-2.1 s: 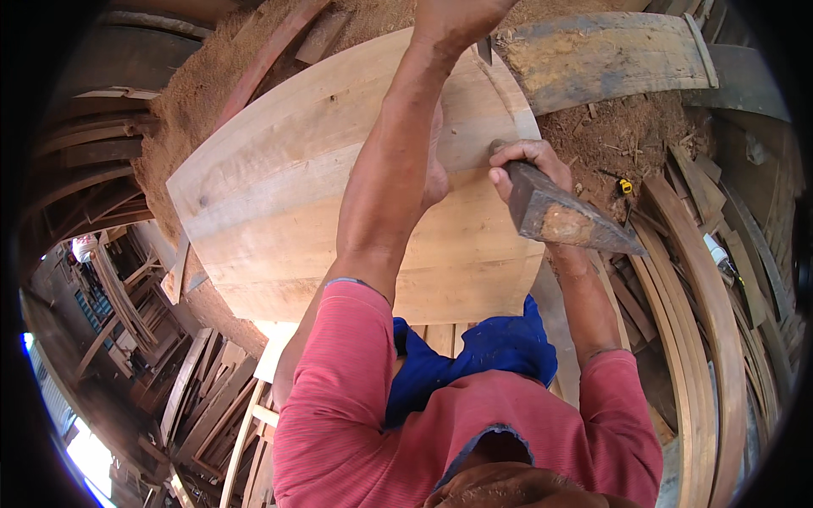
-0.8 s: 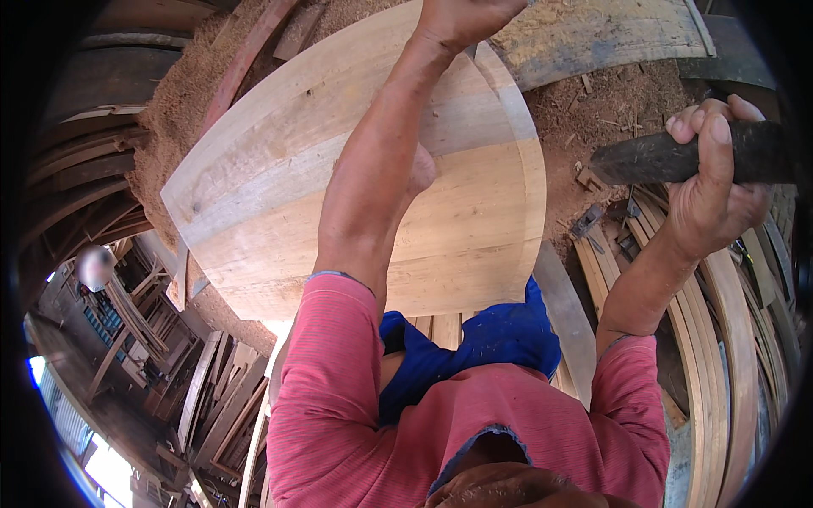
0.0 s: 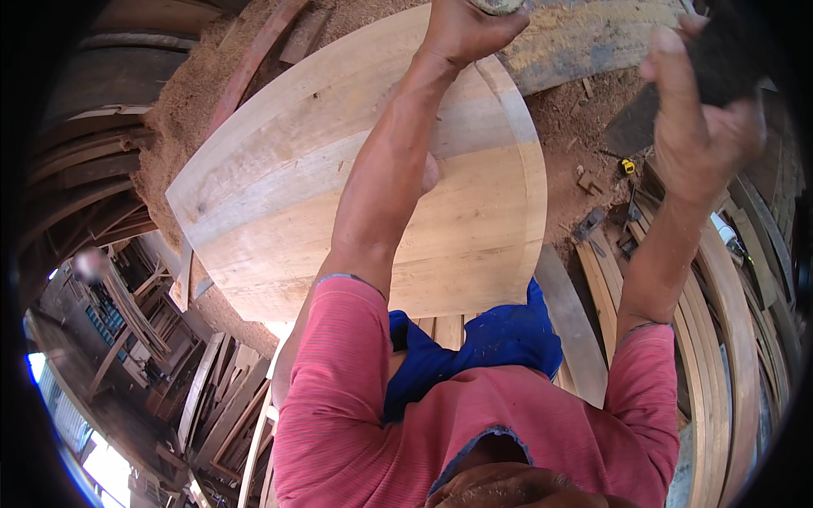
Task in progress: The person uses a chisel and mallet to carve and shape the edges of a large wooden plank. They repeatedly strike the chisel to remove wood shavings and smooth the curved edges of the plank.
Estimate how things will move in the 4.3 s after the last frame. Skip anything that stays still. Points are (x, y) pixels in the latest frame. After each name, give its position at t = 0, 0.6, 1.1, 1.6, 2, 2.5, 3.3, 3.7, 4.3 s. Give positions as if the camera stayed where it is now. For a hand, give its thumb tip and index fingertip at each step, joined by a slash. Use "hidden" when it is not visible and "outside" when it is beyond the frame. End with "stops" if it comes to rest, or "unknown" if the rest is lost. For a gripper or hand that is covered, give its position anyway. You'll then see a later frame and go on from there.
dark heavy mallet: (705, 76) (695, 31) (649, 128) (693, 126) (695, 107) (686, 119) (554, 218) (549, 250) (555, 239)
wood-handled chisel: (493, 10) (481, 25) outside outside outside outside (357, 177) (339, 246) (324, 207)
left hand: (520, 11)/outside (515, 39)/(498, 14) outside (495, 7)/outside outside outside (378, 203)/(357, 181) (444, 146)/(430, 136) (357, 205)/(335, 167)
right hand: (651, 36)/(661, 17) (595, 35)/(612, 9) (588, 145)/(603, 135) (650, 116)/(656, 110) (654, 95)/(660, 89) (624, 110)/(630, 103) (540, 208)/(542, 212) (532, 241)/(532, 241) (540, 231)/(541, 233)

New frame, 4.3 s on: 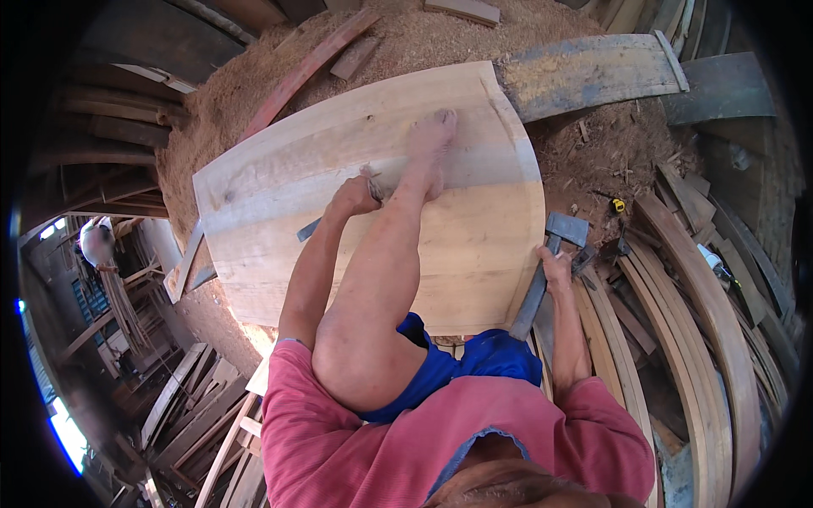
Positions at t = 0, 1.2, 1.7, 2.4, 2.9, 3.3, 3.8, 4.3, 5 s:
dark heavy mallet: (551, 257) (551, 254) (613, 178) (614, 99) (615, 95) (615, 92) (622, 67) (619, 18) (566, 212)
wood-handled chisel: (349, 203) (386, 17) (485, 34) (476, 44) (477, 41) (481, 39) (486, 48) (482, 46) (570, 162)
left hand: (380, 205)/(365, 170) (422, 25)/(416, 1) (514, 36)/(501, 18) (505, 39)/(495, 17) (505, 43)/(495, 15) (509, 43)/(501, 25) (508, 70)/(507, 43) (503, 63)/(502, 49) (565, 221)/(594, 224)
right hand: (539, 248)/(539, 252) (542, 242)/(539, 241) (594, 182)/(595, 178) (634, 97)/(632, 77) (646, 99)/(639, 73) (635, 94)/(634, 70) (622, 47)/(625, 33) (566, 8)/(575, 2) (581, 183)/(556, 160)

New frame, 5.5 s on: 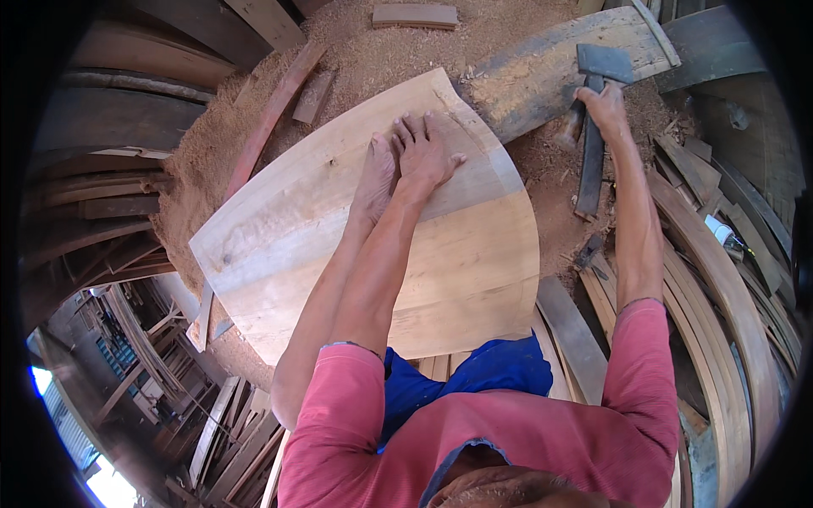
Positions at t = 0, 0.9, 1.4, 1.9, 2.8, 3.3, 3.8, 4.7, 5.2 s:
dark heavy mallet: (597, 108) (593, 74) stops
wood-handled chisel: (574, 121) (567, 90) stops
large pale wooden plank panel: (375, 229) (375, 229) (375, 229) (375, 229) (360, 244) (357, 241) (353, 255) (337, 251) (350, 224)
left hand: (464, 157)/(424, 112) (462, 156)/(422, 113) (477, 272)/(463, 228) (475, 264)/(464, 225) (483, 258)/(472, 222) (460, 318)/(463, 322) (398, 339)/(406, 330) (393, 317)/(403, 310) (390, 312)/(401, 301)
right hand: (579, 93)/(587, 100) (524, 258)/(518, 261) (521, 244)/(519, 250) (522, 235)/(517, 237) (537, 223)/(535, 224) (539, 219)/(541, 223) (546, 223)/(549, 228) (528, 281)/(539, 271) outside

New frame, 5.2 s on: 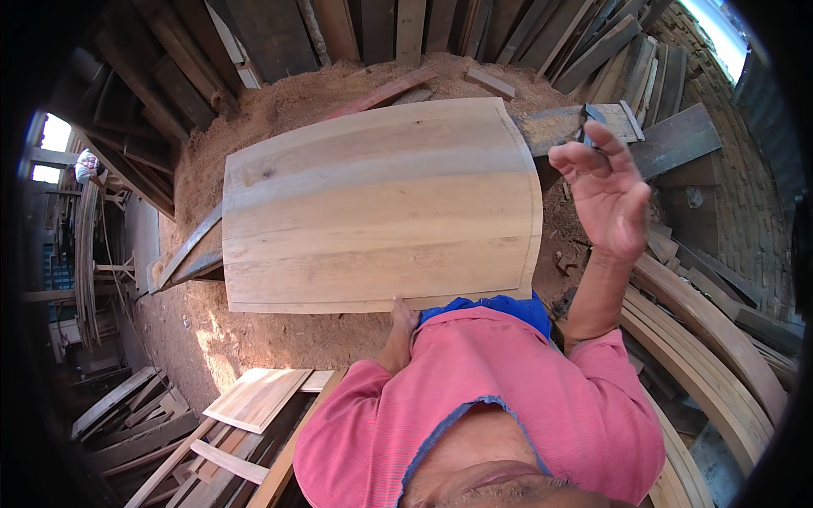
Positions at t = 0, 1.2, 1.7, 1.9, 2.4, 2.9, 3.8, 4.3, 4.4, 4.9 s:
large pale wooden plank panel: (385, 210) (381, 215) (388, 211) (389, 210) (398, 213) (387, 222) (401, 230) (401, 227) (410, 223) (444, 209)
left hand: (395, 294)/(405, 291) (391, 295)/(402, 292) (392, 294)/(405, 290) (390, 298)/(399, 294) (456, 304)/(463, 305) (447, 316)/(457, 321) (450, 324)/(464, 326) (428, 320)/(425, 322) (440, 317)/(439, 317) (481, 304)/(488, 306)
right hand: (644, 198)/(587, 133) (548, 303)/(544, 308) (540, 253)/(541, 256) (543, 246)/(544, 251) (523, 201)/(519, 204) (521, 210)/(515, 219) (526, 221)/(516, 227) (534, 211)/(525, 214) (542, 206)/(533, 210) (575, 203)/(565, 210)

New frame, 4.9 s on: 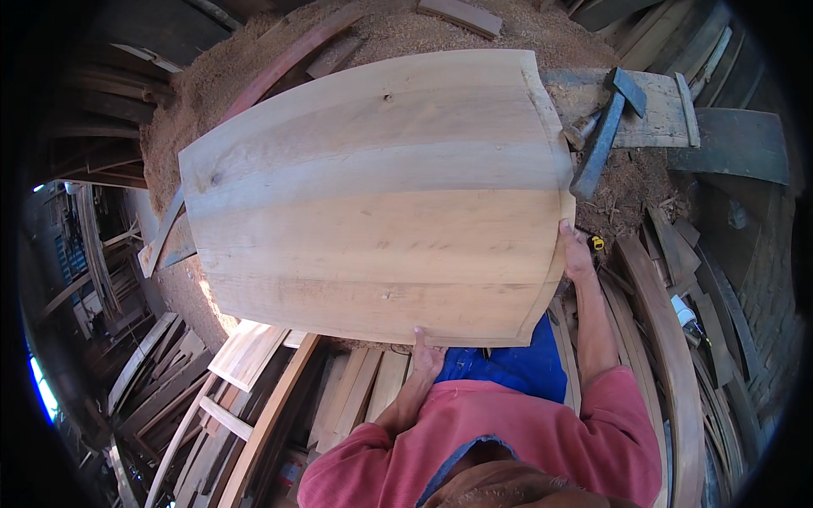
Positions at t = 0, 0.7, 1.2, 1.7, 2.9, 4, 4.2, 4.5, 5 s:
dark heavy mallet: (610, 121) (610, 121) (610, 121) (610, 121) (603, 122) (577, 164) (578, 166) (580, 163) (593, 144)
left hand: (414, 327)/(430, 321) (461, 161)/(447, 118) (478, 95)/(458, 64) (479, 94)/(459, 64) (476, 92)/(469, 80) (467, 83)/(456, 69) (469, 81)/(458, 67) (466, 84)/(450, 72) (468, 84)/(458, 70)
right hand: (562, 222)/(549, 223) (551, 259)/(537, 263) (548, 267)/(534, 265) (548, 270)/(536, 266) (586, 116)/(615, 104) (605, 85)/(625, 109) (605, 86)/(628, 110) (606, 84)/(625, 109) (589, 93)/(612, 106)

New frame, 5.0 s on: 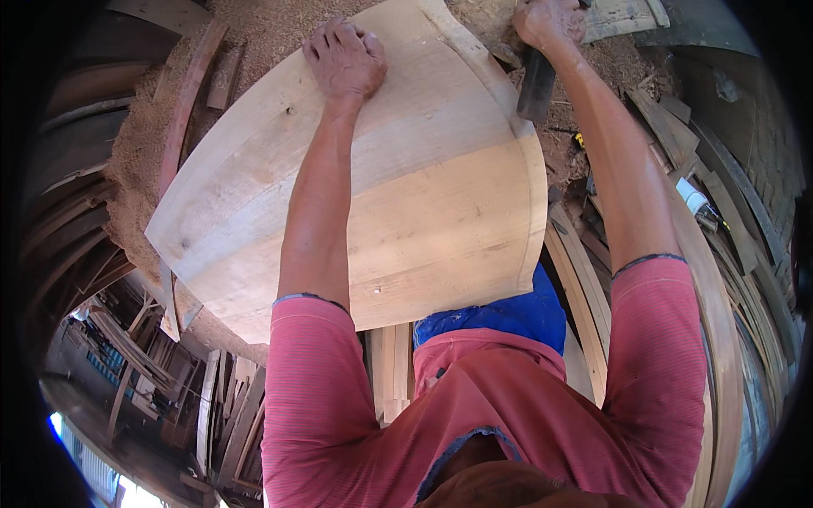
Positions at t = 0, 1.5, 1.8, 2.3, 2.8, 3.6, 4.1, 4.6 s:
dark heavy mallet: (546, 51) (555, 28) stops
right hand: outside/(556, 0) (529, 13)/outside stops

